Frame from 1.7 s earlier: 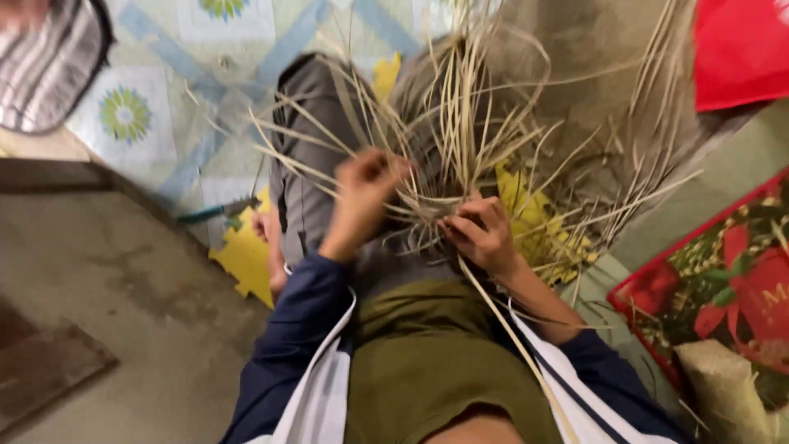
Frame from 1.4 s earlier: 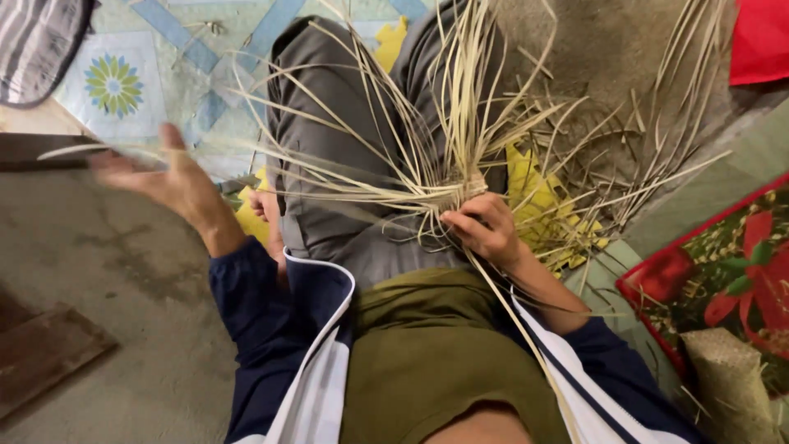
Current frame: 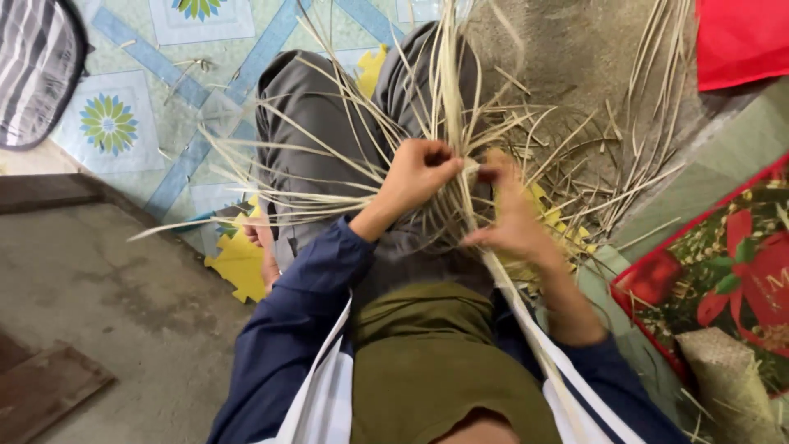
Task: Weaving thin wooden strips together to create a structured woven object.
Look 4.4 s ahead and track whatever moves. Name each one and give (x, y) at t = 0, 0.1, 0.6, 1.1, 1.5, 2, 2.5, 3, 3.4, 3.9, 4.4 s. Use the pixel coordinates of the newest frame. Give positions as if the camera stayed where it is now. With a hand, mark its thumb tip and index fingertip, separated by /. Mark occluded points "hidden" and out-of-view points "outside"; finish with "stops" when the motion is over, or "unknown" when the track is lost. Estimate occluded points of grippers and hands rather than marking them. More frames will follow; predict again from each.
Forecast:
small woven piece with long loose strips: (465, 170) (467, 152) (465, 198) (454, 214) (444, 212) (443, 211) (443, 212) (441, 213) (446, 224) stops
left hand: (459, 168)/(455, 168) (467, 152)/(462, 153) (442, 195)/(439, 193) (439, 216)/(439, 212) (444, 220)/(440, 209) (442, 215)/(438, 209) (437, 219)/(438, 210) (434, 218)/(438, 207) (441, 226)/(439, 212) (446, 220)/(433, 203) (447, 223)/(433, 202)
right hand: (461, 242)/(486, 162) (420, 231)/(485, 143) (625, 224)/(635, 188) (475, 232)/(479, 212) (448, 214)/(449, 209) (450, 216)/(444, 210) (445, 209)/(445, 198) (442, 213)/(448, 206) (445, 231)/(451, 230) (450, 234)/(448, 226) (457, 207)/(458, 206)

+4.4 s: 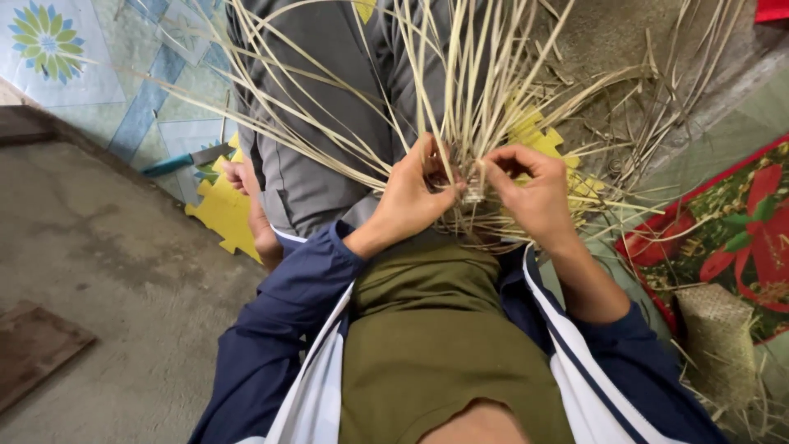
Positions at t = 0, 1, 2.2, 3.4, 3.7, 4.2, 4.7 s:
small woven piece with long loose strips: (469, 186) (458, 178) (461, 164) (461, 157) (462, 162) (465, 174) (469, 170)
left hand: (464, 187)/(450, 162) (468, 178)/(441, 151) (463, 166)/(443, 148) (458, 168)/(456, 163) (455, 163)/(450, 162) (462, 165)/(444, 152) (463, 172)/(451, 151)
right hand: (477, 167)/(479, 167) (465, 182)/(451, 175) (465, 168)/(463, 150) (460, 147)/(469, 140) (456, 163)/(468, 165) (464, 193)/(468, 170) (473, 156)/(470, 155)

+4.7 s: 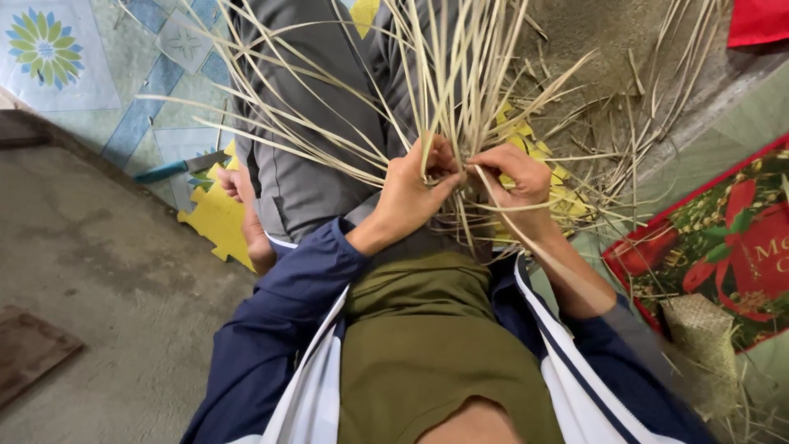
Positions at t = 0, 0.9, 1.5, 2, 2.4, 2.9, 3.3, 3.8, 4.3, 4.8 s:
small woven piece with long loose strips: (466, 176) (465, 179) (466, 157) (459, 139) (460, 148) (449, 148) (454, 153) (454, 144) (452, 142) (451, 137)
left hand: (460, 179)/(450, 157) (460, 174)/(440, 155) (469, 153)/(435, 139) (454, 143)/(445, 135) (456, 158)/(444, 141) (447, 154)/(425, 136) (452, 161)/(448, 154) (453, 149)/(455, 135) (449, 147)/(452, 133) (447, 148)/(443, 121)
right hand: (470, 164)/(467, 163) (462, 192)/(474, 192) (450, 171)/(459, 163) (741, 224)/(719, 196) (496, 170)/(500, 165) (456, 151)/(444, 140) (457, 165)/(453, 142) (460, 150)/(457, 137) (460, 145)/(455, 139) (450, 134)/(457, 128)

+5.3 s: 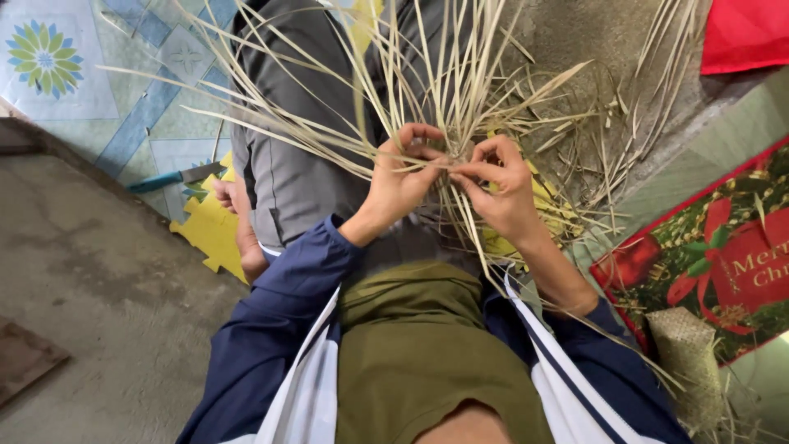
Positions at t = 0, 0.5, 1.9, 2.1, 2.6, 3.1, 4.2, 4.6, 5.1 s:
left hand: (446, 162)/(441, 135) (449, 161)/(436, 131) (457, 168)/(441, 137) (462, 172)/(449, 150) (458, 171)/(459, 159) (463, 172)/(459, 159) (443, 167)/(448, 160) (447, 163)/(441, 149) (455, 168)/(441, 149)
right hand: (451, 170)/(452, 170) (455, 187)/(455, 174) (456, 183)/(457, 180) (471, 180)/(463, 171) (459, 167)/(467, 158) (466, 169)/(456, 163) (448, 175)/(450, 175) (453, 188)/(450, 178) (466, 161)/(472, 164)

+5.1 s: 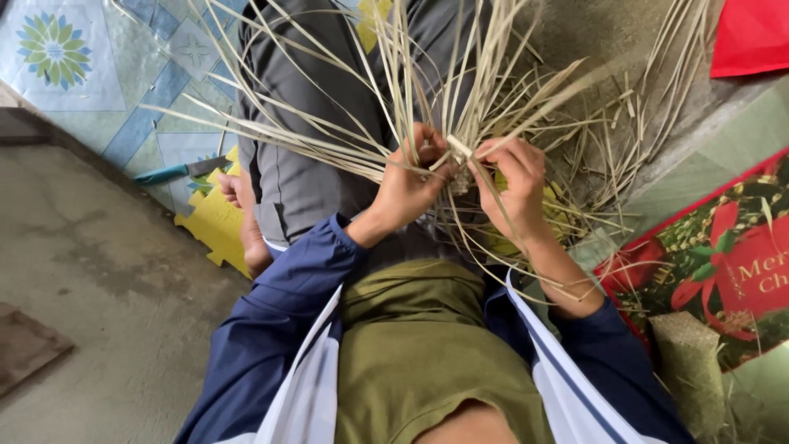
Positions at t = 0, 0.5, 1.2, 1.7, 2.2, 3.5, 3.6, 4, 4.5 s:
left hand: (456, 165)/(442, 146) (458, 171)/(451, 156) (459, 166)/(444, 144) (458, 165)/(443, 143) (452, 160)/(434, 137) (458, 170)/(453, 163) (456, 169)/(452, 165) (454, 167)/(446, 157) (457, 164)/(443, 150)
right hand: (468, 158)/(473, 161) (457, 144)/(469, 148) (460, 149)/(462, 140) (462, 139)/(465, 144) (461, 147)/(471, 145) (468, 158)/(466, 151) (463, 156)/(463, 149) (452, 164)/(462, 170) (451, 189)/(455, 179)

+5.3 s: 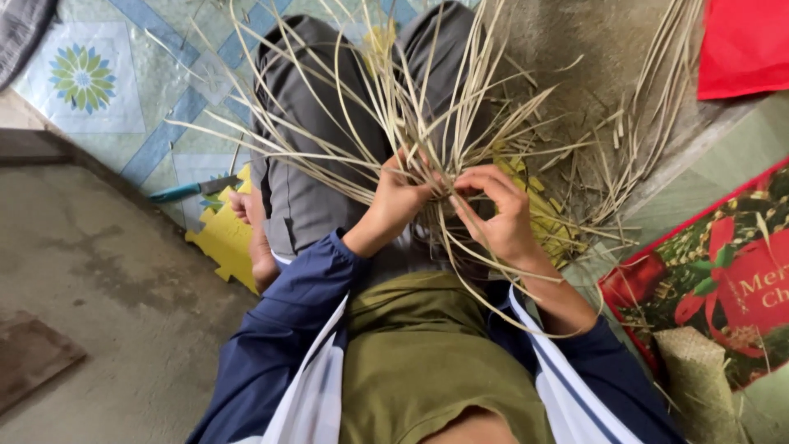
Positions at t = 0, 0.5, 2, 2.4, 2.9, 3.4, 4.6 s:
left hand: (451, 177)/(430, 168) (453, 186)/(435, 168) (447, 194)/(436, 171) (450, 188)/(444, 183) (445, 188)/(444, 182) (447, 182)/(442, 181) (448, 181)/(428, 174)
right hand: (455, 191)/(456, 188) (455, 177)/(459, 179) (460, 186)/(457, 175) (455, 188)/(455, 182) (456, 174)/(453, 168) (447, 173)/(457, 172) (438, 181)/(444, 172)

